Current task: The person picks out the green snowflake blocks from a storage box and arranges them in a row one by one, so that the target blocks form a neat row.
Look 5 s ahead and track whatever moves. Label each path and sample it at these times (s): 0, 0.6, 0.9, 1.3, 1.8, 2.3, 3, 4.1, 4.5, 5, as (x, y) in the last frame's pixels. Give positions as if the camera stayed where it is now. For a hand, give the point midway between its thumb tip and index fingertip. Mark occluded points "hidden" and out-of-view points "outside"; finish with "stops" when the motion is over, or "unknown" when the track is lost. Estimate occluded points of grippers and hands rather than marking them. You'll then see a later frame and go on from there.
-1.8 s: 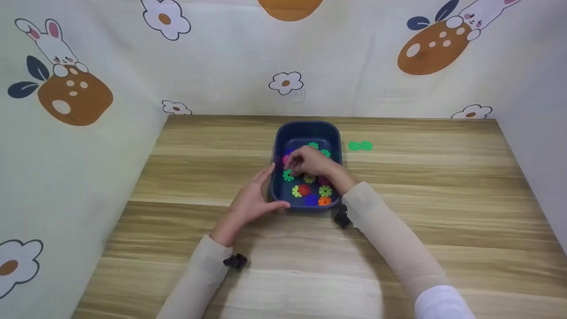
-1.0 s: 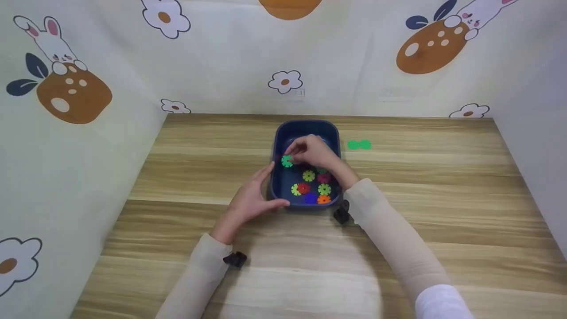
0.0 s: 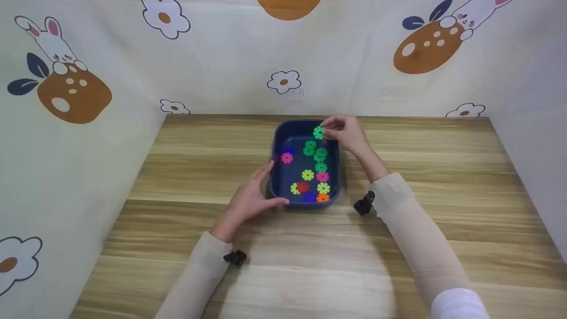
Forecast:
green snowflake block: (319, 133) (348, 128) (361, 129) (372, 134) (376, 142) stops
green snowflake block: (311, 145) (311, 145) (311, 145) (311, 145) (311, 145) (311, 145) (311, 145) (311, 145) (311, 145) (306, 156)
right hand: (319, 131) (349, 127) (361, 129) (372, 133) (377, 143) (375, 145) (365, 128) (301, 140) (302, 144) (300, 159)

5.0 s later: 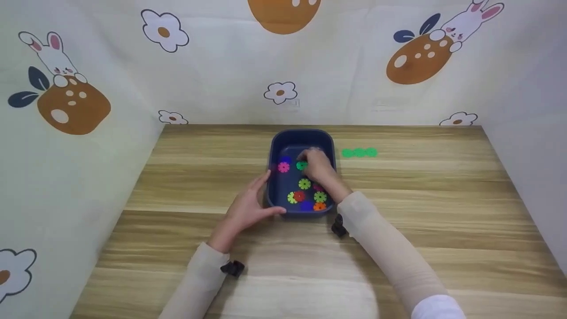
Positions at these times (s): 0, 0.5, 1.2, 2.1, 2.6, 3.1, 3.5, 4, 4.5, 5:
green snowflake block: (302, 165) (300, 167) (296, 168) (292, 160) (320, 140) (355, 134) (372, 137) (382, 144) (385, 151) (383, 151)
right hand: (297, 168) (295, 170) (292, 169) (291, 157) (320, 138) (355, 132) (373, 135) (383, 143) (385, 151) (385, 152)

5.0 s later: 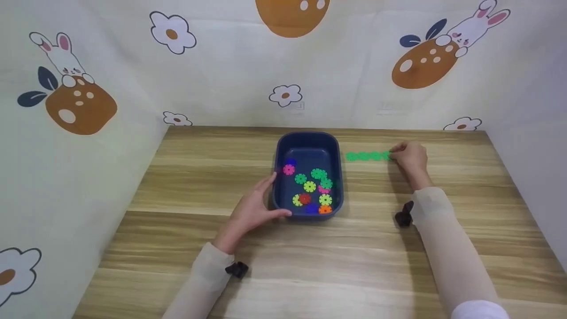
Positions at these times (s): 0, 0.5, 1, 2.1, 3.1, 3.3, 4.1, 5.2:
green snowflake block: (300, 179) (300, 179) (300, 179) (300, 179) (300, 184) (298, 185) (297, 186) (322, 150)
right hand: (389, 156) (392, 149) (375, 135) (297, 155) (296, 184) (295, 186) (293, 185) (321, 147)

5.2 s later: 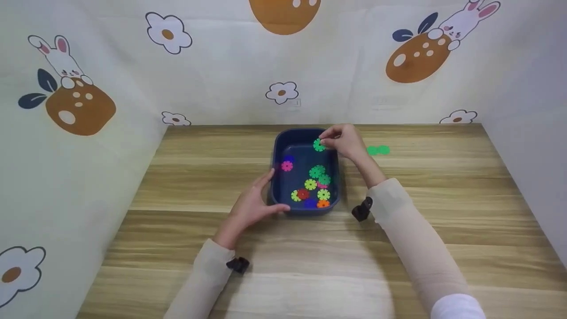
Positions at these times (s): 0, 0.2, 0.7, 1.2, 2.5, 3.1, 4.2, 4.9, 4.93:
green snowflake block: (319, 145) (329, 137) (357, 127) (378, 129) (395, 148) (395, 150) hidden (394, 149) (394, 149)
right hand: (318, 143) (329, 135) (358, 125) (380, 127) (396, 148) (397, 147) (355, 135) (304, 153) (303, 154)

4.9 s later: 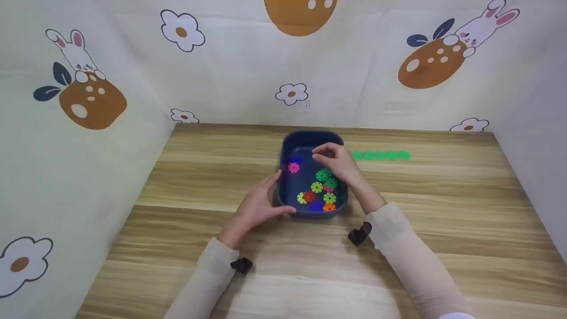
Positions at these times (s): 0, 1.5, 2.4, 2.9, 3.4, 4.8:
green snowflake block: (325, 173) (302, 180) (311, 159) (346, 143) (390, 138) (417, 154)
right hand: (310, 156) (300, 178) (311, 157) (346, 142) (391, 138) (417, 156)

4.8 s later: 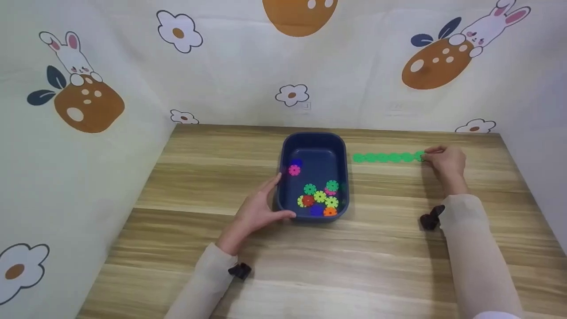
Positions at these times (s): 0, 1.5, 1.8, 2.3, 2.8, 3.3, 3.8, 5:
green snowflake block: (310, 189) (310, 189) (310, 189) (310, 189) (310, 189) (310, 189) (304, 192) (315, 165)
right hand: (420, 158) (387, 143) (363, 140) (330, 148) (309, 162) (300, 183) (303, 194) (316, 162)

